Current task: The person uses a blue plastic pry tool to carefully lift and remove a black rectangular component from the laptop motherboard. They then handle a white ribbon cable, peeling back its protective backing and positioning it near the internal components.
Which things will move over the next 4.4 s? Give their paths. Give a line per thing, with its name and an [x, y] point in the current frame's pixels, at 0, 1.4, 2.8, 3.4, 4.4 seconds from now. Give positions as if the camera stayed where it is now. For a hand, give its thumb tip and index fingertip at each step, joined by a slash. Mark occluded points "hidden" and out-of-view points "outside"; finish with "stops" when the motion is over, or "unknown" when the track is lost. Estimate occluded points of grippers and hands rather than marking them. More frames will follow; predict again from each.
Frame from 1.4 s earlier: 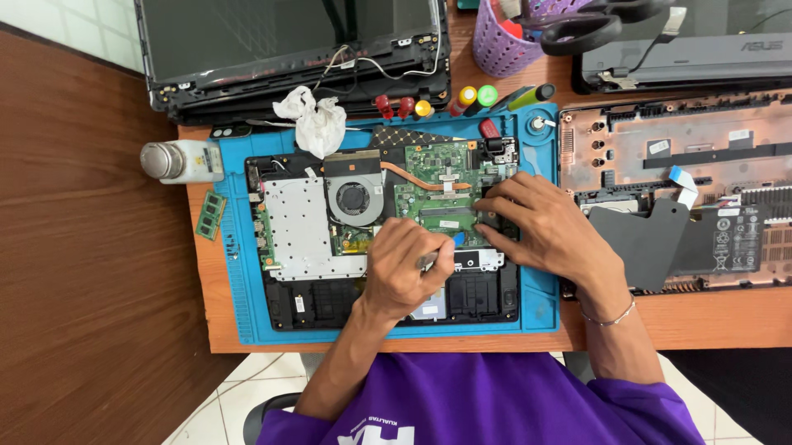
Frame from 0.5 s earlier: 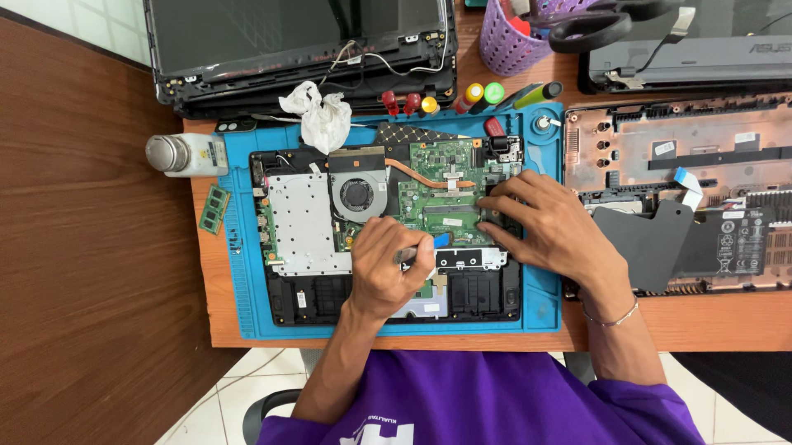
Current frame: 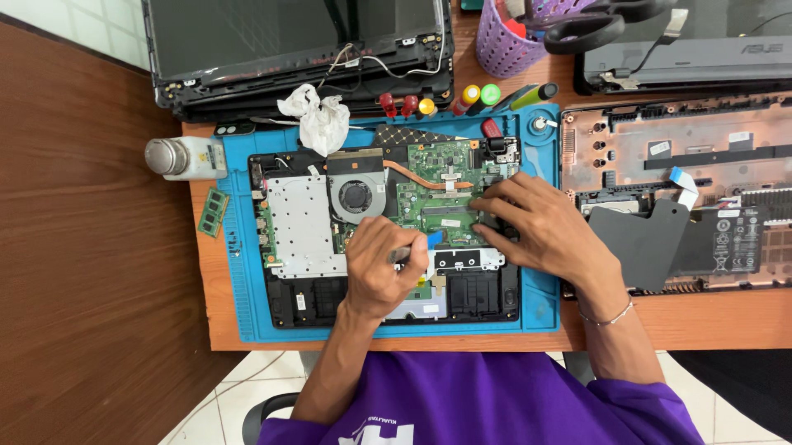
blue plastic pry tool: [413, 248] [417, 259] [407, 254] [406, 253] [388, 252]
left hand: [424, 237]/[416, 246] [424, 244]/[415, 254] [416, 240]/[409, 246] [415, 238]/[409, 246] [394, 239]/[389, 248]
right hand: [477, 229]/[474, 206] [466, 251]/[468, 241] [464, 254]/[461, 239] [466, 256]/[457, 236] [467, 256]/[454, 232]

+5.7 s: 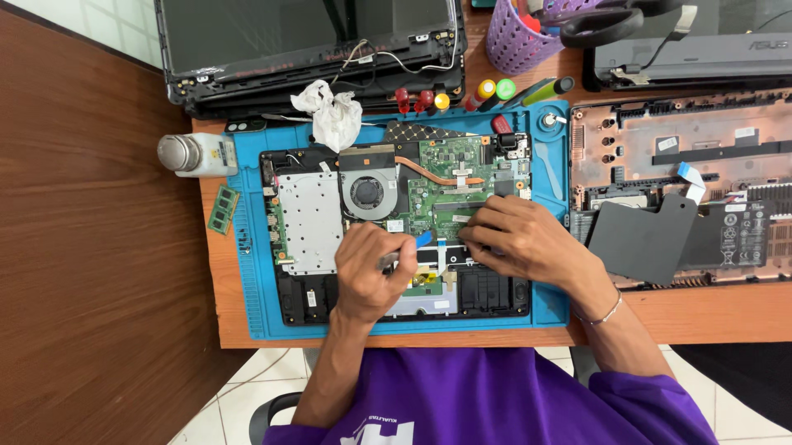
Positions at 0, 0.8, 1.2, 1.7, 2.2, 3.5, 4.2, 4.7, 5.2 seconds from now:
blue plastic pry tool: [403, 250] [412, 249] [414, 247] [420, 248] [431, 251] [395, 254] stops
left hand: [412, 237]/[404, 244] [420, 238]/[412, 244] [426, 236]/[417, 243] [431, 235]/[421, 244] [443, 241]/[431, 247] [401, 240]/[395, 252] [397, 239]/[392, 247] stops
right hand: [470, 247]/[468, 234] [469, 243]/[469, 234] [468, 243]/[469, 233] [473, 241]/[475, 231] [478, 242]/[480, 232] [482, 250]/[473, 231] [479, 250]/[489, 243] [482, 248]/[479, 235] [478, 249]/[479, 238]

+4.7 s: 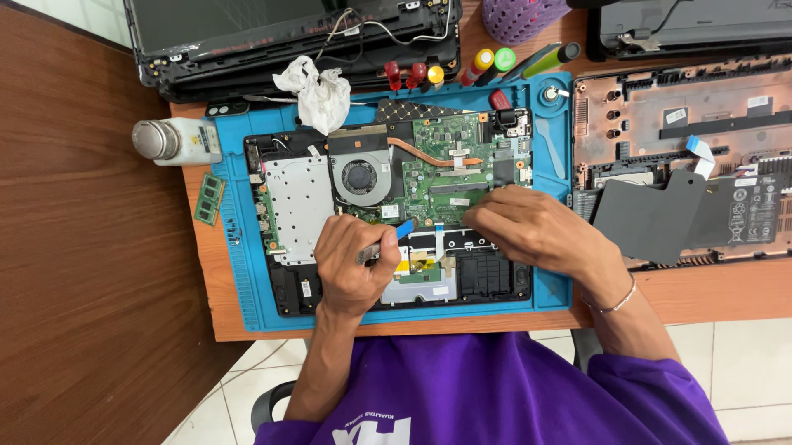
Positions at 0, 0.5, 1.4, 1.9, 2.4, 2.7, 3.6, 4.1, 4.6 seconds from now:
blue plastic pry tool: [386, 242] [386, 241] [385, 241] [385, 240] [364, 204] [377, 158] [379, 117] [380, 114] [375, 108]
left hand: [391, 227]/[386, 236] [392, 227]/[385, 236] [390, 226]/[384, 236] [392, 225]/[384, 234] [371, 197]/[367, 195] [384, 171]/[384, 149] [365, 125]/[374, 111] [362, 120]/[374, 107] [426, 199]/[425, 188]

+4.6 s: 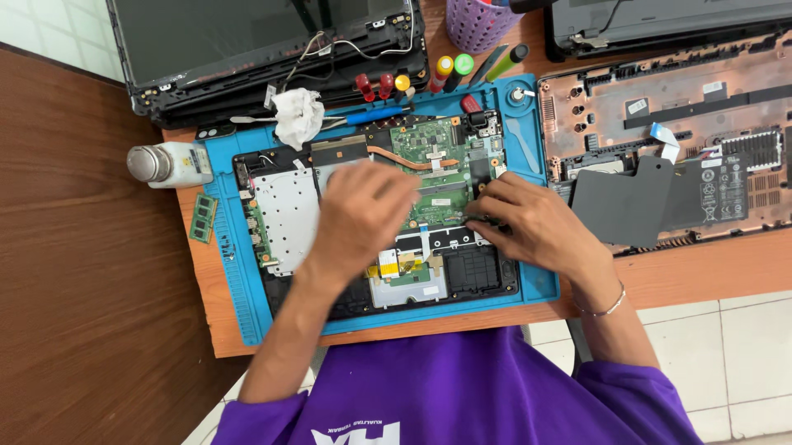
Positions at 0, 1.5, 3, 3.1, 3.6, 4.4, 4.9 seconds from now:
white ribbon cable with blue ends: [669, 153] [669, 153] [669, 153] [669, 153] [679, 179] [670, 180] [635, 205]
dark gray plastic cover plate: [620, 205] [620, 205] [620, 126] [617, 118] [597, 121] stops
left hand: [415, 194]/[413, 183] [449, 233]/[454, 218] [581, 154]/[593, 116] [579, 148]/[588, 111] [583, 148]/[591, 105] [579, 156]/[591, 120] [504, 161]/[512, 138]
right hand: [472, 228]/[473, 211] [498, 244]/[510, 194] [730, 137]/[722, 103] [740, 119]/[726, 86] [702, 136]/[719, 97] [681, 145]/[698, 126] [653, 175]/[670, 153]

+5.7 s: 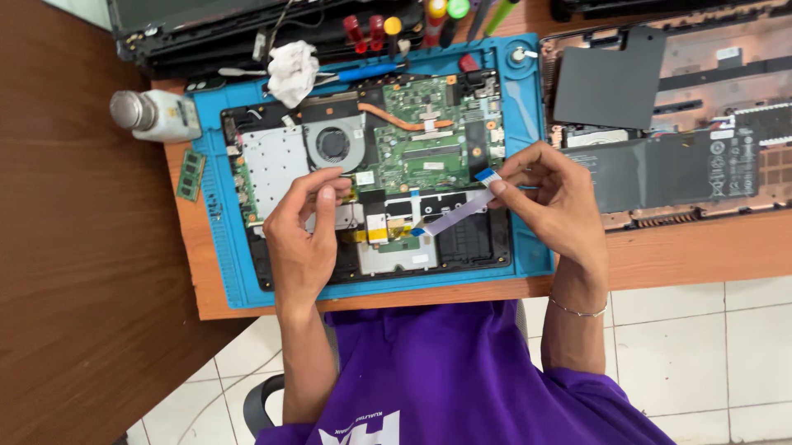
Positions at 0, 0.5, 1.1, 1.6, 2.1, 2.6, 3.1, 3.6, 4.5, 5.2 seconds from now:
white ribbon cable with blue ends: [460, 213] [390, 230] [359, 239] [362, 241] [354, 239] [351, 250] [351, 252] [351, 249] [358, 247] [350, 236]
left hand: [332, 188]/[338, 170] [344, 231]/[339, 214] [354, 254]/[340, 229] [313, 261]/[307, 242] [299, 261]/[298, 252] [301, 259]/[298, 253] [303, 260]/[300, 255] [311, 277]/[305, 267] [310, 267]/[302, 260] [344, 267]/[339, 262]
right hand: [494, 184]/[503, 174] [429, 216]/[434, 194] [400, 221]/[402, 212] [404, 223]/[408, 212] [396, 223]/[400, 218] [393, 232]/[387, 208] [385, 243]/[381, 218] [384, 237]/[382, 216] [403, 248]/[396, 239] [383, 273]/[377, 262]

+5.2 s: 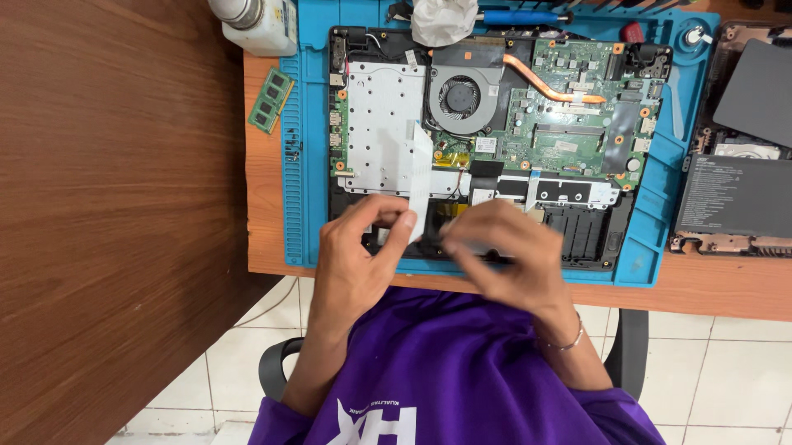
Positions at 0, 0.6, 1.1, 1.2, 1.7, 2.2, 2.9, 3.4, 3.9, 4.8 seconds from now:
white ribbon cable with blue ends: [420, 183] [426, 209] [446, 221] [495, 228] [452, 206] [424, 220] [398, 199] [392, 193] [398, 189] [391, 182]
left hand: [412, 216]/[407, 209] [394, 217]/[402, 203] [409, 228]/[408, 214] [416, 228]/[412, 210] [414, 246]/[408, 247] [378, 240]/[373, 248] [346, 196]/[335, 207] [350, 181]/[331, 187] [422, 202]/[423, 179] [427, 208]/[429, 186]
right hand: [452, 237]/[455, 223] [460, 221]/[462, 199] [462, 225]/[464, 207] [469, 218]/[475, 204] [464, 218]/[453, 200] [461, 224]/[454, 197] [449, 217]/[442, 190] [444, 218]/[439, 192] [439, 216]/[431, 182] [451, 170]/[449, 156]

